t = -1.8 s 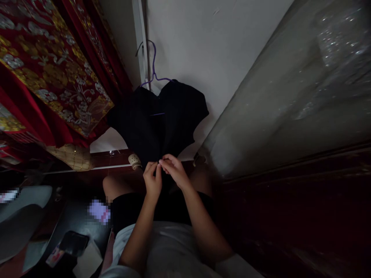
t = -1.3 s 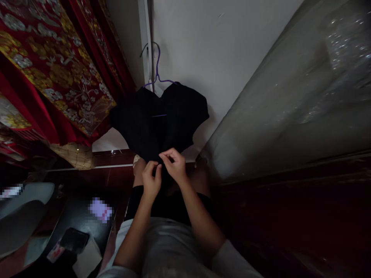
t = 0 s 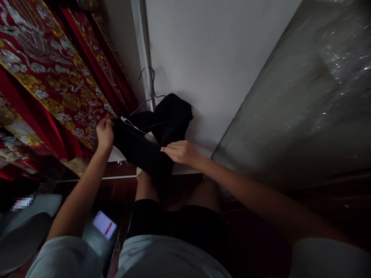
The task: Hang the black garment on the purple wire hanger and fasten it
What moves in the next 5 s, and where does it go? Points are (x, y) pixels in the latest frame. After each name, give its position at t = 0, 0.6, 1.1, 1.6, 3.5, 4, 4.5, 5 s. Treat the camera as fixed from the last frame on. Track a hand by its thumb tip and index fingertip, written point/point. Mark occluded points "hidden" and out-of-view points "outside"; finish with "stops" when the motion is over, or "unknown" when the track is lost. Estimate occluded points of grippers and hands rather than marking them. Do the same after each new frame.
black short-sleeved garment: (155, 143) (154, 168) (171, 171) (163, 162) (170, 149) (169, 145) (178, 135) (137, 171)
purple wire hanger: (154, 94) (154, 94) (154, 94) (162, 92) (153, 98) (155, 97) (161, 62) (127, 144)
left hand: (107, 115)/(112, 122) (148, 142)/(150, 145) (161, 185)/(150, 192) (126, 146)/(129, 150) (139, 111)/(143, 108) (123, 119)/(125, 123) (138, 90)/(148, 88) (131, 149)/(130, 154)
right hand: (163, 151)/(164, 157) (164, 171)/(157, 161) (161, 144)/(157, 142) (178, 128)/(184, 130) unknown

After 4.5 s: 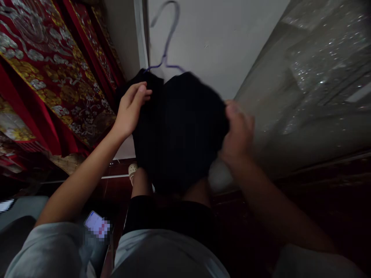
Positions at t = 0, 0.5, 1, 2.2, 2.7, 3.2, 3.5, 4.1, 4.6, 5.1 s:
black short-sleeved garment: (177, 131) (136, 167) (157, 138) (159, 140) (147, 138) (159, 136) stops
purple wire hanger: (165, 60) (128, 139) (132, 87) (147, 90) (147, 93) stops
left hand: (141, 86)/(150, 84) (132, 143)/(130, 149) (107, 118)/(107, 104) (142, 138)/(143, 135) (147, 157)/(142, 149) (160, 173)/(162, 170) (159, 169)/(161, 168) (162, 167)/(162, 171) (161, 170)/(161, 172) (157, 171)/(156, 173)

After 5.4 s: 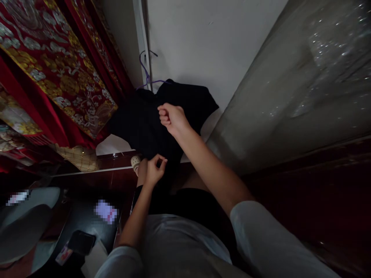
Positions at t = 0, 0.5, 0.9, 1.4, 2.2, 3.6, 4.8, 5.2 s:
black short-sleeved garment: (159, 133) (161, 135) (155, 128) (160, 128) (166, 155) (156, 137) (165, 129) (165, 129)
purple wire hanger: (148, 79) (148, 79) (148, 79) (148, 79) (148, 79) (145, 79) (148, 84) (125, 84)
left hand: (166, 159)/(166, 162) (156, 107)/(157, 104) (136, 91)/(135, 96) (130, 147)/(129, 150) (155, 159)/(151, 163) (120, 100)/(125, 104) (132, 99)/(135, 99) (125, 90)/(126, 95)
right hand: (160, 110)/(162, 113) (161, 109)/(163, 113) (157, 122)/(159, 125) (162, 132)/(163, 134) (163, 125)/(155, 117) (190, 99)/(199, 83) unknown

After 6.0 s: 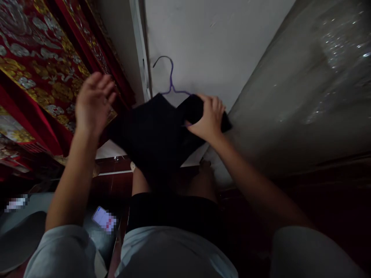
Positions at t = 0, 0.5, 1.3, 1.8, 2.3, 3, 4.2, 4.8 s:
black short-sleeved garment: (162, 137) (162, 138) (162, 132) (165, 130) (174, 127) (171, 128) (165, 137) (163, 140)
purple wire hanger: (172, 87) (150, 81) (155, 88) stops
left hand: (105, 90)/(106, 79) (153, 149)/(159, 129) (164, 155)/(157, 162) (169, 167)/(171, 159) (173, 166)/(173, 161) (160, 109)/(153, 112) (159, 118)/(159, 121) (155, 122)/(155, 125)
right hand: (182, 121)/(197, 97) (165, 119)/(178, 89) (173, 143)/(174, 140) (172, 165)/(174, 167) (174, 165)/(176, 167) (171, 169)/(178, 173) (161, 110)/(165, 115) (154, 122)/(161, 124)

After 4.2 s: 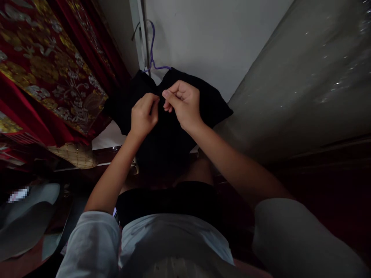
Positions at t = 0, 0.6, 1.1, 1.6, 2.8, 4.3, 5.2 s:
black short-sleeved garment: (166, 122) (163, 126) (167, 119) (167, 126) (167, 170) (166, 137) (163, 129)
purple wire hanger: (152, 63) (152, 63) (152, 63) (152, 63) (152, 63) (163, 54) (148, 65)
left hand: (159, 101)/(159, 104) (154, 106)/(154, 109) (158, 119)/(155, 111) (133, 101)/(139, 94) (151, 149)/(156, 160) (128, 122)/(128, 121) (122, 88)/(121, 84)
right hand: (161, 90)/(165, 97) (153, 105)/(161, 108) (209, 56)/(209, 74) (207, 107)/(208, 106) (152, 156)/(152, 151) (187, 100)/(193, 106) (198, 92)/(203, 92)

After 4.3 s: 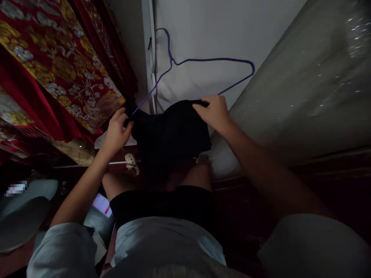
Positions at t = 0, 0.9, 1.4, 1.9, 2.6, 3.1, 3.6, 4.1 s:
black short-sleeved garment: (169, 139) (167, 131) (177, 127) (182, 109) (138, 153) (159, 118) (159, 109) (164, 124)
purple wire hanger: (172, 62) (157, 71) (159, 68) (188, 23) (129, 116) (138, 54) (146, 61) (152, 67)
left hand: (134, 123)/(133, 122) (130, 91)/(129, 87) (137, 74)/(130, 86) (149, 57)/(150, 46) (135, 127)/(133, 125) (124, 94)/(122, 88) (152, 130)/(154, 115) (167, 144)/(164, 136)
right hand: (190, 106)/(197, 111) (202, 99)/(207, 99) (220, 88)/(209, 99) (255, 59)/(245, 62) (177, 124)/(170, 114) (198, 57)/(195, 70) unknown

